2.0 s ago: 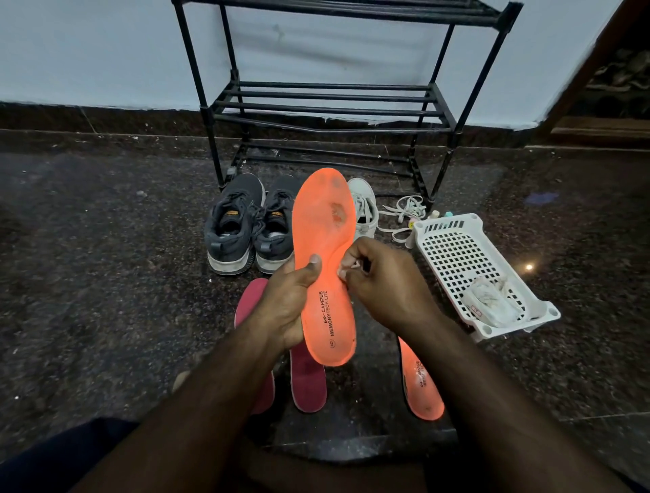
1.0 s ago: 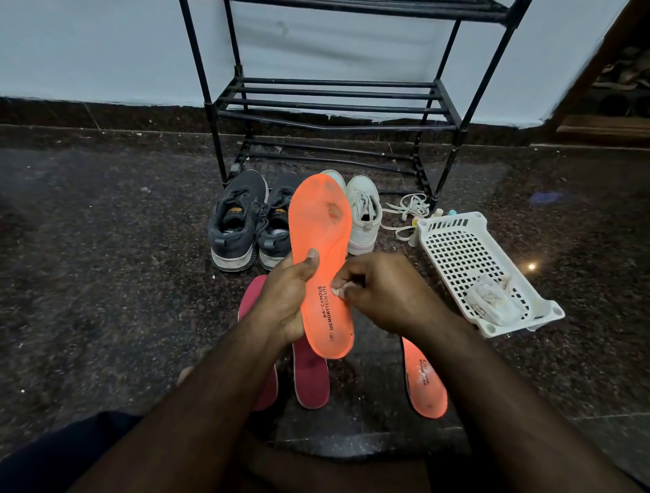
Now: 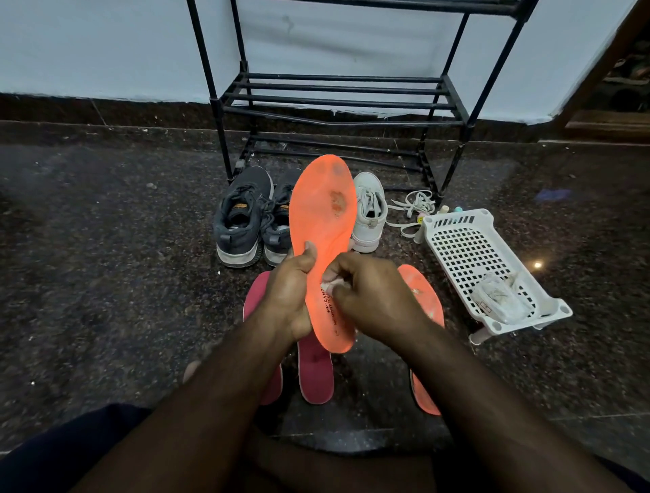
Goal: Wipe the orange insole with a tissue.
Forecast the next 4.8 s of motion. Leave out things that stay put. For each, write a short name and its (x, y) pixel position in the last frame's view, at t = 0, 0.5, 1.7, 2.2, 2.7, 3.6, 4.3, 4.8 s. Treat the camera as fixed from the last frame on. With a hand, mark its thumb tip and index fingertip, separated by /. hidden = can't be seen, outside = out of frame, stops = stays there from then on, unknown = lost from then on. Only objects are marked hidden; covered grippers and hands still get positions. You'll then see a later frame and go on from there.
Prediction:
crumpled white tissue: (331, 287) (322, 300) (324, 298) (339, 270) (322, 284) (324, 278) (325, 279) (359, 243)
left hand: (314, 242)/(338, 246) (312, 242)/(345, 250) (317, 240)/(359, 263) (312, 239)/(355, 250) (315, 243)/(358, 259) (317, 245)/(350, 257) (314, 239)/(352, 244) (306, 236)/(345, 237)
right hand: (337, 285)/(325, 277) (321, 302)/(312, 299) (326, 296)/(321, 284) (335, 274)/(339, 261) (329, 280)/(318, 268) (330, 277)/(325, 275) (324, 277)/(322, 276) (363, 254)/(359, 232)

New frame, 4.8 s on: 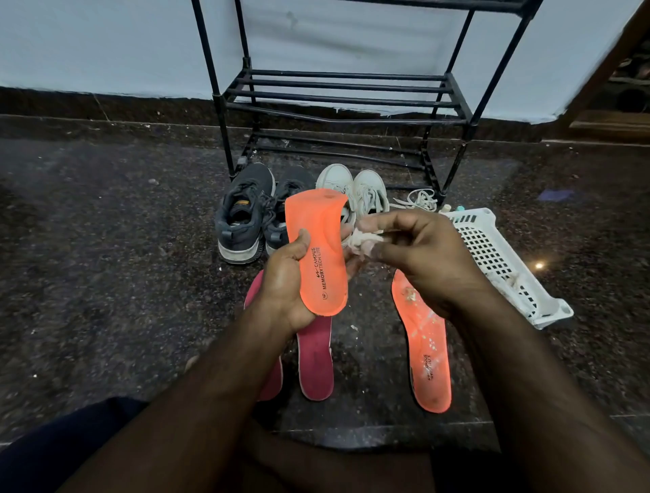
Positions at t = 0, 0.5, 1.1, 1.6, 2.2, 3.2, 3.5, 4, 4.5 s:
orange insole with dark spot: (320, 249) (327, 253) (306, 244) (300, 241) (302, 241) (317, 246) (330, 249) (338, 257) (346, 286)
crumpled white tissue: (361, 241) (338, 276) (321, 285) (326, 290) (314, 279) (365, 229) (321, 275) (343, 282) (378, 263)
left hand: (308, 233)/(346, 235) (309, 237)/(352, 241) (289, 230)/(336, 229) (279, 229)/(324, 226) (284, 229)/(331, 226) (301, 223)/(334, 230) (310, 233)/(354, 249) (315, 238)/(357, 250) (352, 270)/(373, 268)
right hand: (364, 251)/(360, 230) (339, 278)/(330, 270) (325, 286)/(317, 280) (329, 288)/(319, 283) (328, 282)/(317, 275) (369, 229)/(363, 223) (327, 281)/(319, 275) (348, 279)/(339, 275) (381, 270)/(376, 258)

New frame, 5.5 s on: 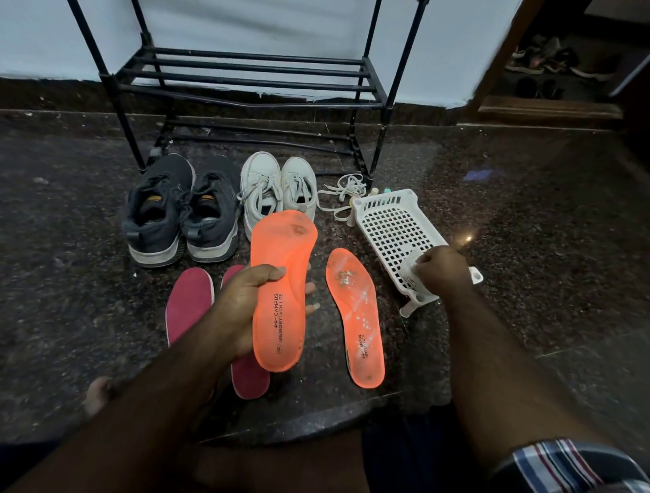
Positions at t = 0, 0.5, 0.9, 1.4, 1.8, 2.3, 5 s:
orange insole with dark spot: (281, 290) (282, 288) (282, 284) (282, 286) (286, 282) (260, 312) (240, 284)
crumpled white tissue: (417, 261) (427, 244) (422, 252) (425, 251) (397, 226) (261, 267) (230, 295)
left hand: (287, 277)/(306, 269) (287, 275)/(299, 261) (288, 275)/(299, 259) (286, 275)/(300, 257) (293, 286)/(299, 252) (244, 235)/(292, 247) (203, 223)/(249, 227)
right hand: (417, 263)/(418, 269) (429, 236)/(429, 235) (422, 259)/(422, 257) (427, 256)/(427, 254) (404, 230)/(399, 219) (259, 268)/(253, 262) (227, 288)/(230, 292)

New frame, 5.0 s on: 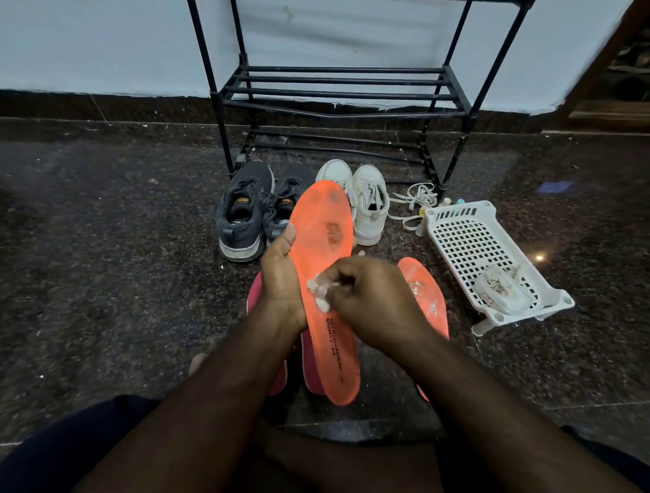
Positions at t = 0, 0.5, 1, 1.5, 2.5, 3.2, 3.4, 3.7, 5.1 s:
orange insole with dark spot: (323, 285) (339, 301) (354, 308) (352, 306) (348, 301) (328, 281) (332, 284) (351, 262) (330, 252)
crumpled white tissue: (320, 294) (366, 229) (350, 237) (377, 225) (352, 263) (335, 281) (346, 275) (356, 249) (331, 285)
left hand: (294, 225)/(334, 231) (353, 227)/(365, 219) (329, 242)/(377, 248) unknown
right hand: (317, 287)/(320, 291) (371, 239)/(365, 229) (363, 246)/(350, 238) (393, 233)/(379, 221) (361, 265)/(345, 252) (332, 279)/(328, 276) (341, 269)/(340, 267) (356, 245)/(353, 242) (335, 283)/(327, 283)

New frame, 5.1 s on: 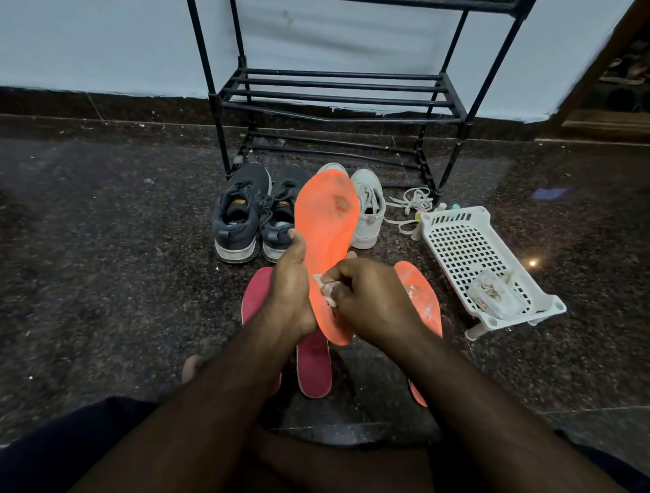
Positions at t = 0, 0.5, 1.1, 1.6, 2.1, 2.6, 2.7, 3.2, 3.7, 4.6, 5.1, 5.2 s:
orange insole with dark spot: (326, 256) (302, 252) (389, 330) (399, 344) (385, 375) stops
orange insole with white smears: (421, 303) (421, 303) (421, 303) (421, 303) (421, 303) (454, 338) (454, 337) (440, 325) (383, 348) (362, 331) stops
crumpled white tissue: (326, 289) (309, 315) (417, 271) (416, 275) (436, 290) (425, 305) (427, 306) (435, 282) (375, 273) (368, 266) (359, 285) (357, 286)
left hand: (295, 227)/(349, 245) (273, 224)/(335, 234) (346, 303)/(352, 288) (359, 327)/(352, 306) (385, 328)/(380, 310) (408, 327)/(407, 317) (411, 323)/(411, 321) (402, 323)/(403, 303) (327, 260)/(382, 277) (333, 265)/(379, 281) (333, 266)/(377, 274) (330, 264)/(379, 272)
right hand: (330, 286)/(322, 286) (315, 313)/(308, 313) (421, 271)/(420, 264) (422, 276)/(419, 270) (440, 292)/(438, 289) (432, 311)/(426, 304) (430, 313)/(425, 306) (439, 282)/(436, 277) (381, 275)/(377, 267) (379, 265)/(368, 255) (364, 284)/(357, 283) (366, 282)/(360, 280)

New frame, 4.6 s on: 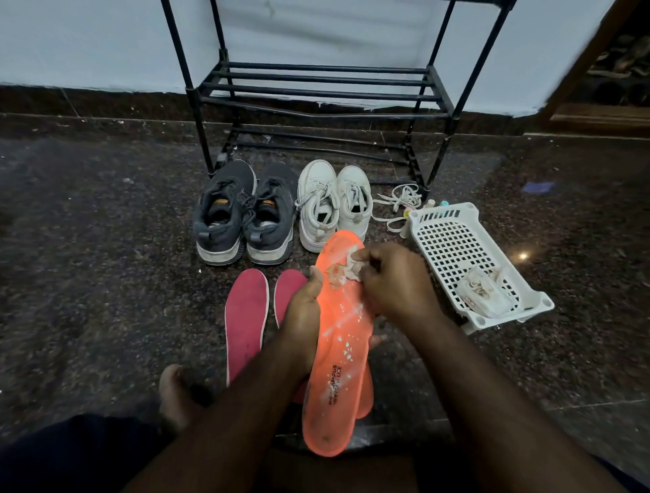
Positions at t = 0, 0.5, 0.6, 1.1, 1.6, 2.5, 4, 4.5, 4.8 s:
orange insole with white smears: (340, 341) (341, 340) (340, 337) (342, 339) (322, 307) (312, 300) (310, 275) (304, 271) (303, 271)
crumpled white tissue: (353, 266) (343, 287) (341, 288) (341, 275) (357, 255) (311, 291) (310, 302) stops
left hand: (317, 267)/(365, 282) (317, 267)/(363, 274) (314, 265)/(364, 273) (318, 268)/(358, 274) (302, 242)/(346, 253) (291, 245)/(334, 258) (288, 240)/(338, 257) (281, 241)/(338, 259) (278, 240)/(334, 258)
right hand: (365, 265)/(352, 255) (348, 286)/(341, 285) (351, 284)/(344, 282) (349, 273)/(342, 269) (368, 255)/(357, 242) (322, 287)/(309, 282) (316, 297)/(305, 296) (314, 294)/(302, 276) (312, 300)/(300, 286)

